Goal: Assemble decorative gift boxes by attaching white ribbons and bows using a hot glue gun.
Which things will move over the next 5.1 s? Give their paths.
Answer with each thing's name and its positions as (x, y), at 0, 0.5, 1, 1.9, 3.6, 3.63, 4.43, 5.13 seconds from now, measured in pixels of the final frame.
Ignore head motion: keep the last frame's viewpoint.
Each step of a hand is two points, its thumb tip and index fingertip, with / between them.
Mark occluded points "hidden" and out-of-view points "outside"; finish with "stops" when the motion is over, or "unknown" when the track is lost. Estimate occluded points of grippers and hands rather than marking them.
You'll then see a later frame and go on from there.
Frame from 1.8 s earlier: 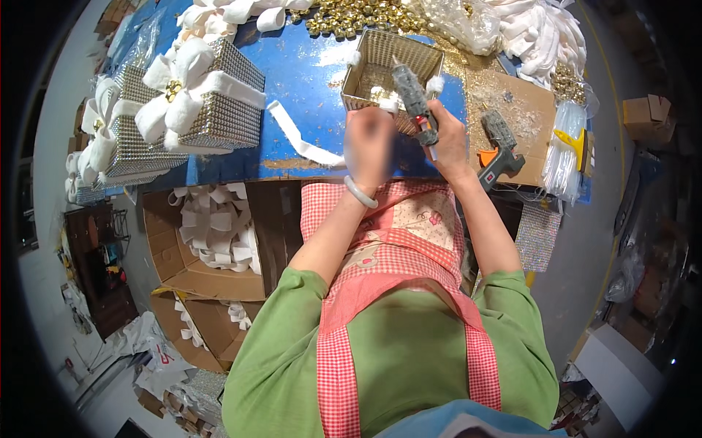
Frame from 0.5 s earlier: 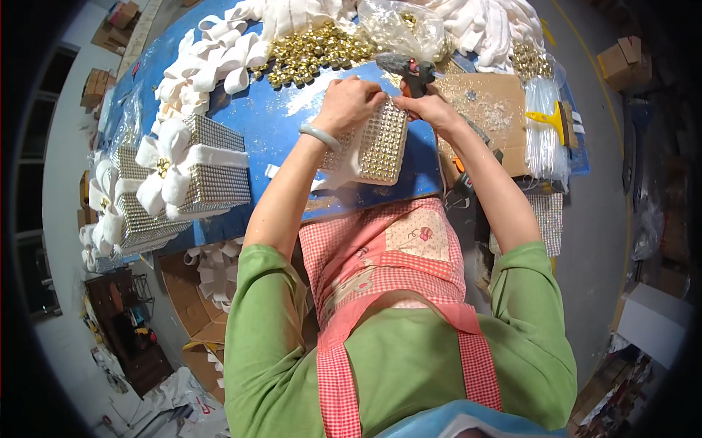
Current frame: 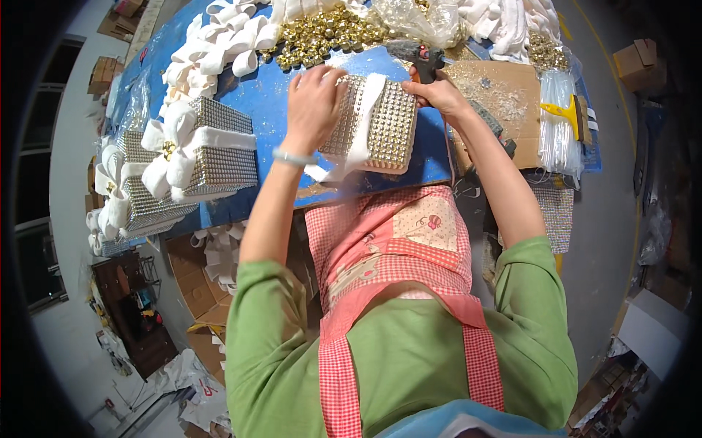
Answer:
white ribbon strip: (358, 148) (362, 143) (365, 147) (319, 44) (311, 59) (305, 62) (359, 154) (366, 146)
small black glue gun: (419, 58) (447, 63) (387, 50) (428, 77) (422, 95) (425, 94) (427, 88) (424, 88)
left hand: (353, 84)/(347, 80) (361, 168)/(351, 165) (358, 207)/(356, 202) outside outside/(268, 2) (276, 1)/(267, 6) (363, 213)/(364, 210) (364, 196)/(363, 192)
right hand: (407, 84)/(412, 77) (433, 80)/(438, 78) (390, 79)/(397, 66) (430, 117)/(440, 88) (422, 110)/(438, 96) (426, 109)/(438, 101) (419, 103)/(429, 100) (418, 106)/(425, 99)

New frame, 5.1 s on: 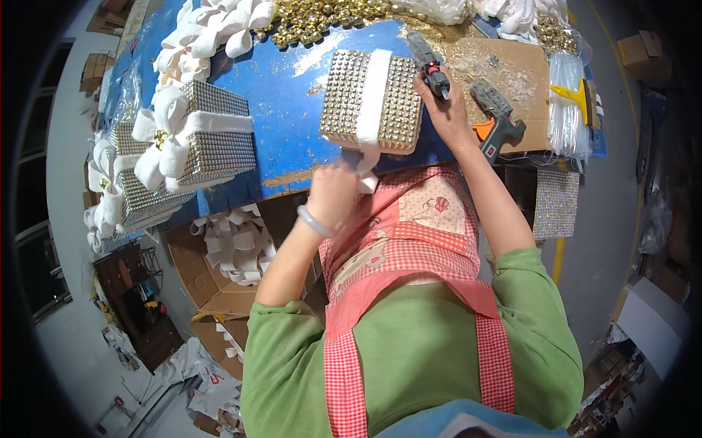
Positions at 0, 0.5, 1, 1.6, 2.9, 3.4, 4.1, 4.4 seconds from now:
white ribbon strip: (369, 126) (370, 151) (356, 125) (356, 125) (315, 47) (299, 42) (294, 63) (351, 120)
small black glue gun: (429, 65) (425, 67) (456, 99) (441, 49) (465, 73) (423, 58) (439, 56) (456, 73)
left hand: (367, 178)/(365, 174) (393, 101)/(383, 63) (334, 148)/(316, 121) (341, 64)/(331, 71) (305, 43)/(322, 49) outside/(333, 13) (320, 24)/(337, 37) (365, 164)/(373, 169)
right hand: (423, 83)/(430, 76) (421, 84)/(430, 76) (435, 110)/(444, 95) (435, 61)/(436, 65) (460, 104)/(464, 89) (431, 91)/(443, 60) (438, 79)/(443, 66) (446, 93)/(452, 86)

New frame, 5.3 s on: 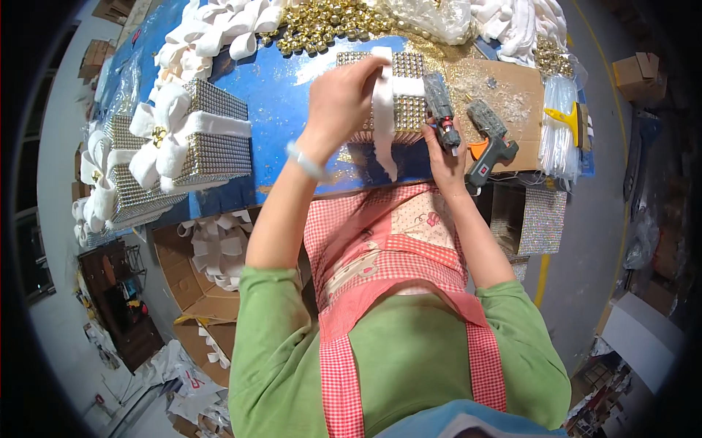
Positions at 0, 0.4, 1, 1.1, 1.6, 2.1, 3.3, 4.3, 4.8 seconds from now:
gold studded gift box: (382, 96) (376, 95) (377, 103) (373, 121) (364, 124) stops
white ribbon strip: (383, 109) (379, 80) (367, 126) (367, 126) (367, 126) (362, 113) (351, 109) (341, 51) (340, 68)
small black glue gun: (441, 109) (436, 111) (453, 101) (454, 82) (465, 92) (474, 121) (409, 154) (411, 78) (413, 86)
left hand: (383, 80)/(386, 71) (395, 146)/(394, 107) (350, 112)/(338, 101) (345, 93)/(327, 98) (351, 155)/(369, 141) (367, 138)/(377, 136) (337, 100)/(370, 107) (342, 21)/(335, 29) (347, 42)/(351, 45)
right hand: (429, 127)/(438, 119) (428, 128)/(437, 118) (436, 116)/(443, 112) (440, 101)/(444, 97) (454, 102)/(451, 101) (465, 144)/(456, 136) (410, 180)/(425, 164) (412, 103)/(424, 93) (414, 104)/(424, 105)

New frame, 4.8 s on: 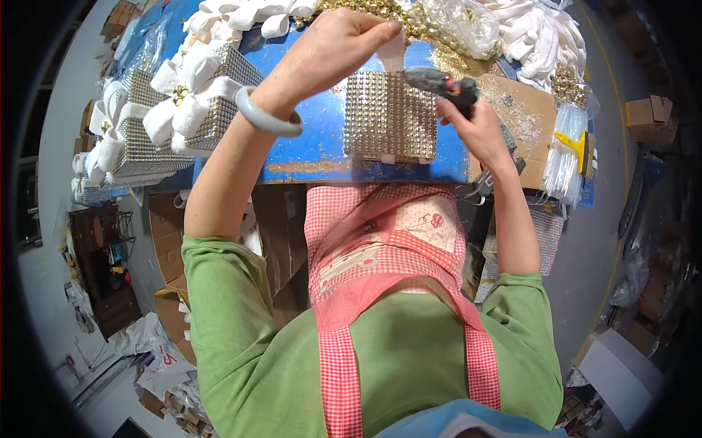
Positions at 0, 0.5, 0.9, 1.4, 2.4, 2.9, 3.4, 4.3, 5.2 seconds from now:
white ribbon strip: (393, 50) (395, 110) (395, 113) (393, 110) (386, 105) stops
small black glue gun: (444, 88) (457, 114) (457, 115) (434, 112) (444, 106) (481, 81) (533, 145) (542, 142) (544, 148)
left hand: (401, 31)/(400, 36) (400, 158)/(399, 154) (400, 164)/(405, 159) (394, 136)/(391, 155) (371, 165)/(380, 144) (344, 72)/(366, 80) (310, 121)/(311, 112) (311, 109)/(312, 97) (289, 133)/(291, 126)
right hand: (444, 104)/(450, 108) (446, 127)/(450, 125) (442, 128)/(453, 121) (427, 132)/(442, 116) (438, 124)/(447, 113) (473, 89)/(455, 87) (529, 157)/(518, 151) (538, 163)/(534, 164) (582, 111)/(583, 107)

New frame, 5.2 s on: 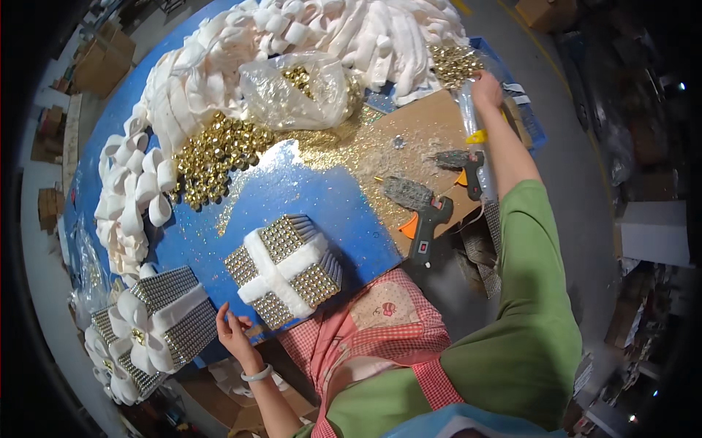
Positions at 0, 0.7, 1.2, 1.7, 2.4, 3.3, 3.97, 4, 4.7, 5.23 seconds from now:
large glue gun with orange trigger: (422, 211) (422, 211) (422, 211) (422, 211) (422, 211) (422, 211) (423, 214) (423, 215) (424, 210) (360, 263)
white four-loop bow: hidden hidden hidden hidden hidden (265, 22) (257, 10) (253, 9) (166, 245) (212, 312)
left hand: (233, 313)/(230, 304) (236, 315)/(234, 304) (227, 314)/(224, 301) (200, 252)/(206, 251) (253, 44)/(253, 43) (278, 22)/(278, 25) (265, 11)/(266, 12) (258, 11)/(260, 12) (167, 273)/(171, 257) (216, 328)/(208, 314)
right hand: (481, 77)/(479, 71) (479, 58)/(482, 57) (466, 82)/(464, 75) (466, 100)/(463, 93) (442, 245)/(436, 242) (442, 253)/(442, 252) (430, 253)/(439, 238) (431, 254)/(440, 239) (432, 215)/(418, 206) (379, 292)/(372, 276)

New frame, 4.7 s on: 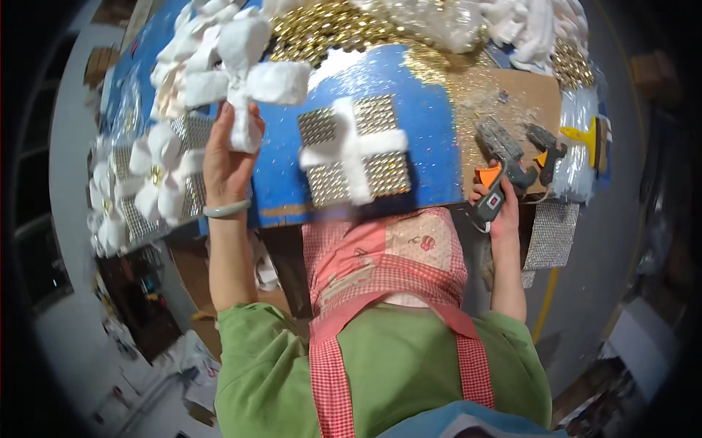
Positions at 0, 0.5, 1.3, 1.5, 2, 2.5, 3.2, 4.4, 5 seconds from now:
large glue gun with orange trigger: (505, 166) (447, 174) (452, 164) (448, 162) (452, 164) (512, 169) (495, 167) stops
white four-loop bow: (241, 83) (254, 171) (261, 179) (261, 179) (262, 176) (250, 175) (229, 164) (239, 160) (245, 156)
left hand: (228, 110)/(239, 98) (250, 189)/(247, 173) (256, 195)/(256, 177) (256, 195)/(257, 178) (256, 193)/(258, 176) (250, 197)/(254, 183) (228, 198)/(234, 181) (234, 184)/(244, 174) (238, 182)/(248, 171)
right hand: (507, 176)/(497, 162) (453, 210)/(450, 194) (450, 205)/(456, 190) (445, 205)/(453, 194) (447, 210)/(456, 198) (515, 190)/(491, 185) (564, 199)/(559, 198) (575, 193)/(577, 190) (555, 186)/(556, 188)

